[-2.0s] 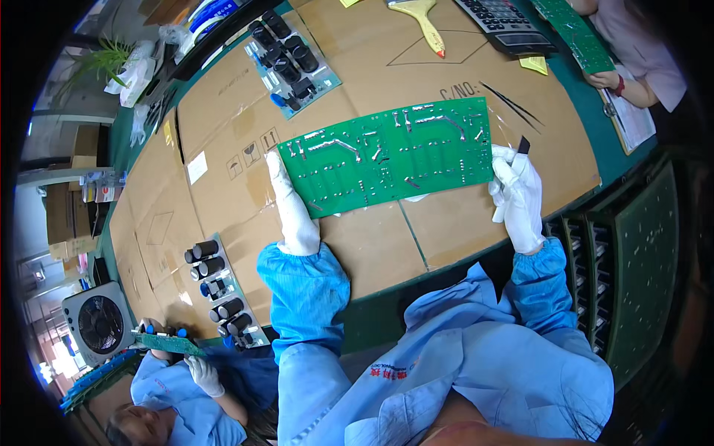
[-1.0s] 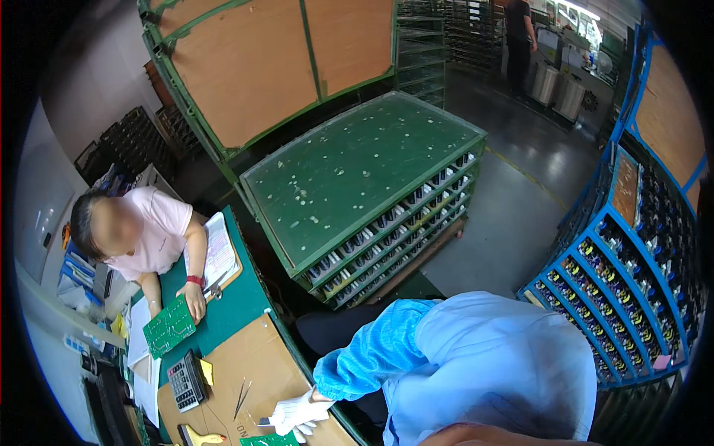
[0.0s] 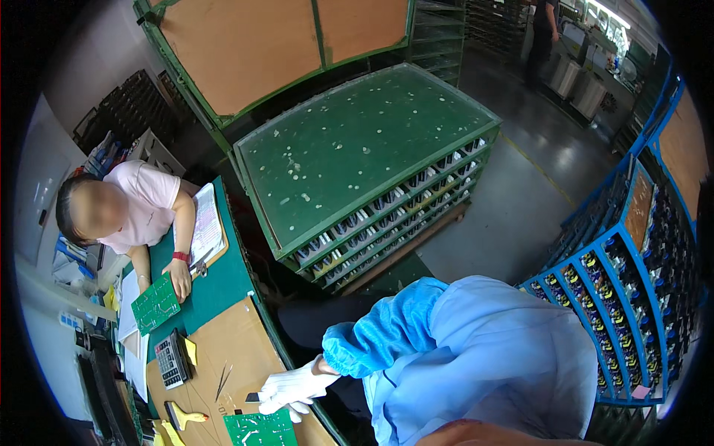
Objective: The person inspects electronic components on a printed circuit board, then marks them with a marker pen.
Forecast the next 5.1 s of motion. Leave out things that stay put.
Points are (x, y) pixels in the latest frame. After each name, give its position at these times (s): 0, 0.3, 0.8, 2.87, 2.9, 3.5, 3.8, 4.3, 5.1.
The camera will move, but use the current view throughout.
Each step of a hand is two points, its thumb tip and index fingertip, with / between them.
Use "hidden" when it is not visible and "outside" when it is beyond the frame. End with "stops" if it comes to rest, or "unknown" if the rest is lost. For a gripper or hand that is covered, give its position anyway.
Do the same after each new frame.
green circuit board with black capacitors: (261, 433) (263, 430) outside outside outside outside stops
white-handled tool with dark tip: (260, 397) (263, 397) (261, 392) (253, 370) (253, 373) (248, 382) stops
left hand: (218, 423)/(218, 387) (222, 436)/(219, 401) outside outside outside outside outside outside outside
right hand: (263, 411)/(282, 414) (265, 413)/(287, 415) (260, 405)/(278, 408) (276, 382)/(261, 380) (272, 386)/(259, 384) (244, 387)/(258, 391) (246, 390)/(260, 395) stops

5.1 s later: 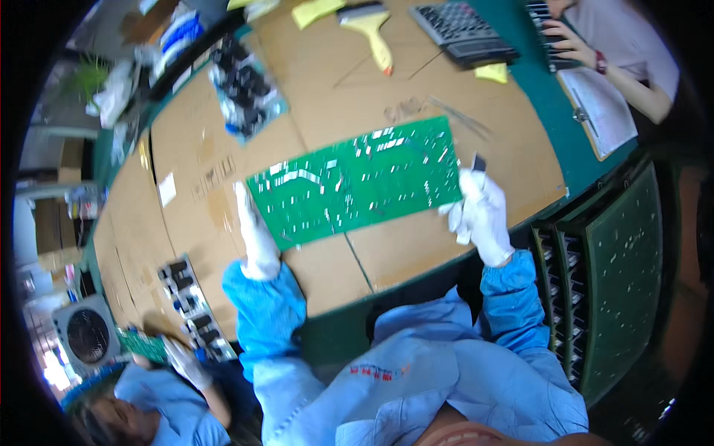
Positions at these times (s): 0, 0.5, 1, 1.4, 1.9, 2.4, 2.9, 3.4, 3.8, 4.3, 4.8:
green circuit board with black capacitors: (355, 183) (347, 177) (511, 294) (558, 285) (582, 271) (606, 303) (620, 273) (639, 257) (638, 206) (637, 197) (642, 196)
white-handled tool with dark tip: (476, 176) (475, 171) hidden hidden hidden (638, 318) hidden hidden hidden hidden hidden
left hand: (236, 195)/(256, 178) (268, 236)/(258, 197) (462, 336)/(505, 349) (553, 283)/(600, 266) (607, 213)/(616, 182) (580, 325)/(594, 343) (610, 295)/(618, 305) (614, 294)/(627, 311) (554, 300)/(584, 297) (564, 291)/(584, 295) (566, 290)/(587, 296)
right hand: (463, 176)/(449, 183) (474, 171)/(442, 182) (591, 271)/(562, 244) (581, 316)/(587, 296) (578, 322)/(595, 315) (626, 326)/(634, 304) (627, 292)/(629, 275) (649, 273)/(649, 257) (650, 214)/(650, 207) (653, 203)/(653, 207) (628, 196)/(642, 193)

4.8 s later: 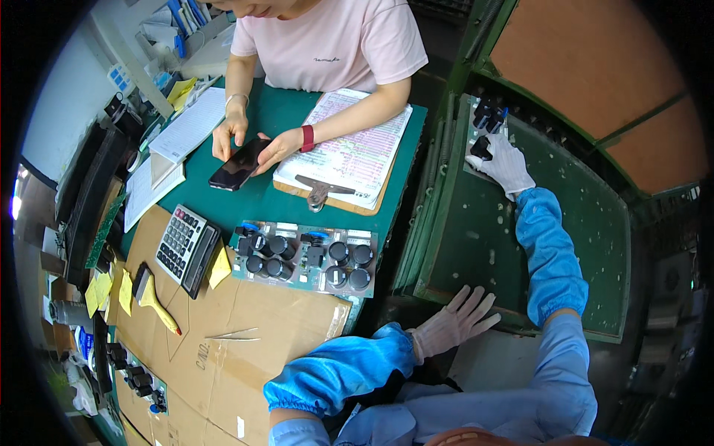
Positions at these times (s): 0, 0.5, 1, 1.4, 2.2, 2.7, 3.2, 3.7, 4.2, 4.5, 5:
green circuit board with black capacitors: (137, 377) (137, 377) (137, 377) (137, 377) (150, 402) (215, 433) (222, 418) (220, 418) (217, 424) stops
white-handled tool with dark tip: hidden hidden (321, 278) (161, 385) hidden hidden hidden (210, 341) (225, 370) (223, 376) (225, 376)
left hand: (471, 326)/(499, 312) (475, 326)/(501, 309) (394, 396)/(395, 370) (191, 434)/(198, 435) (163, 434)/(169, 410) (178, 429)/(192, 410) stops
right hand: (471, 158)/(485, 134) (484, 157)/(498, 126) (337, 286)/(314, 273) (163, 387)/(148, 382) (156, 398)/(147, 381) (215, 403)/(188, 404) (204, 352)/(219, 352) (206, 356)/(212, 349) (207, 373)/(205, 367) (203, 381)/(200, 372) (206, 383)/(206, 374)

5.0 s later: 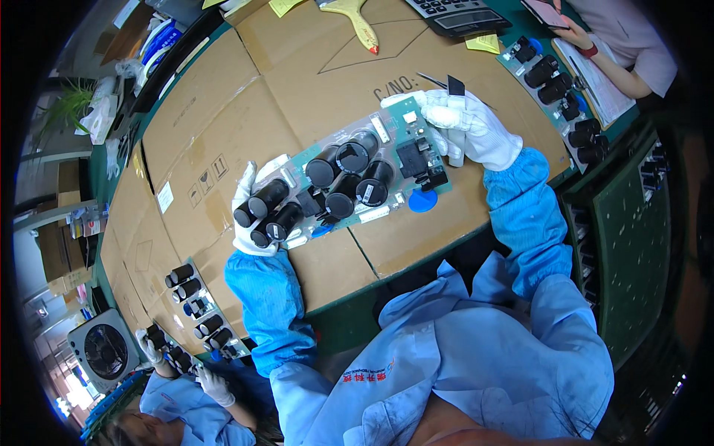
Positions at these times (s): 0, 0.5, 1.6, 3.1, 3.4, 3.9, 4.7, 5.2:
green circuit board with black capacitors: (340, 178) (341, 178) (340, 168) (328, 166) (330, 165) (330, 166) (332, 171) (336, 167)
white-handled tool with dark tip: (455, 120) (457, 119) (449, 115) (455, 137) (453, 133) (446, 121) stops
left hand: (247, 165)/(285, 156) (250, 166)/(286, 157) (253, 161)/(291, 149) (247, 170)/(251, 182) (243, 171)/(245, 187) (244, 161)/(285, 151) stops
right hand: (430, 108)/(402, 105) (432, 107)/(403, 105) (424, 95)/(405, 85) (434, 110)/(391, 89) (433, 110)/(392, 91) (421, 98)/(402, 85) (424, 97)/(404, 86) (424, 94)/(408, 87)

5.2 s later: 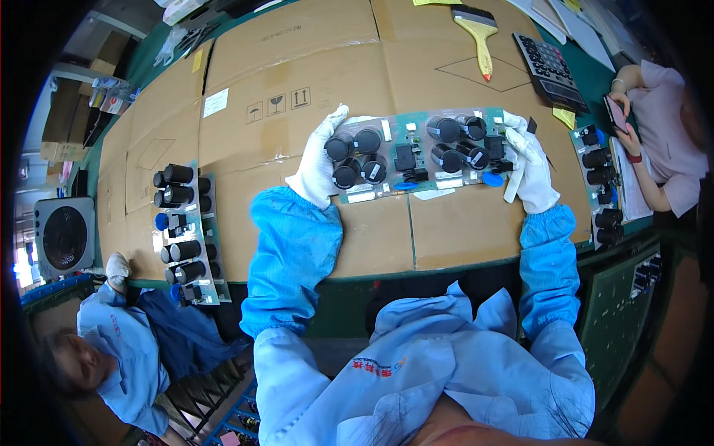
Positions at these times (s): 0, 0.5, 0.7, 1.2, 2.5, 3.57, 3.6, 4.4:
white-handled tool with dark tip: (521, 162) (519, 162) (520, 162) (519, 162) (508, 154) hidden hidden (499, 114)
left hand: (342, 108)/(376, 120) (343, 109)/(376, 123) (343, 110)/(377, 125) (319, 103)/(373, 126) (355, 240)/(340, 213) (370, 230)/(343, 207) (369, 230)/(344, 209) (326, 304)/(326, 296)
right hand: (512, 132)/(499, 120) (509, 131)/(499, 134) (511, 131)/(505, 143) (512, 126)/(497, 134) (495, 120)/(483, 126) (516, 91)/(509, 72) (510, 84)/(506, 63) (188, 285)/(162, 254)

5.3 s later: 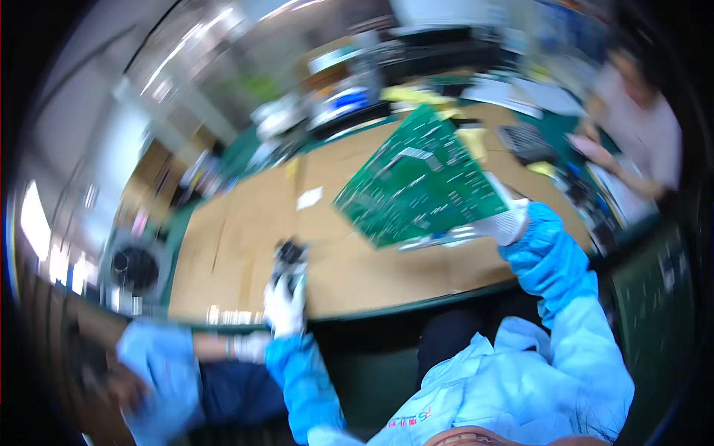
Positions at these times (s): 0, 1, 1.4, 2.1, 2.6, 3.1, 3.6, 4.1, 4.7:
green circuit board with black capacitors: (290, 273) (562, 238) (633, 287) (640, 335) (616, 360) (650, 316) (640, 298) stops
green circuit board with black capacitors: (422, 181) (674, 340) (663, 359) (669, 355) (679, 333) (679, 333) (679, 333) (679, 333) (676, 346)
left hand: (301, 286)/(287, 278) (525, 200)/(538, 222) (633, 288)/(632, 278) (635, 340)/(638, 323) (633, 328)/(621, 345) (603, 262)/(602, 269) (597, 272)/(598, 277) (596, 272)/(597, 277) (592, 269)/(594, 272)
right hand: (444, 191)/(425, 180) (683, 338)/(684, 334) (654, 357)/(663, 354) (661, 361)/(673, 352) unknown

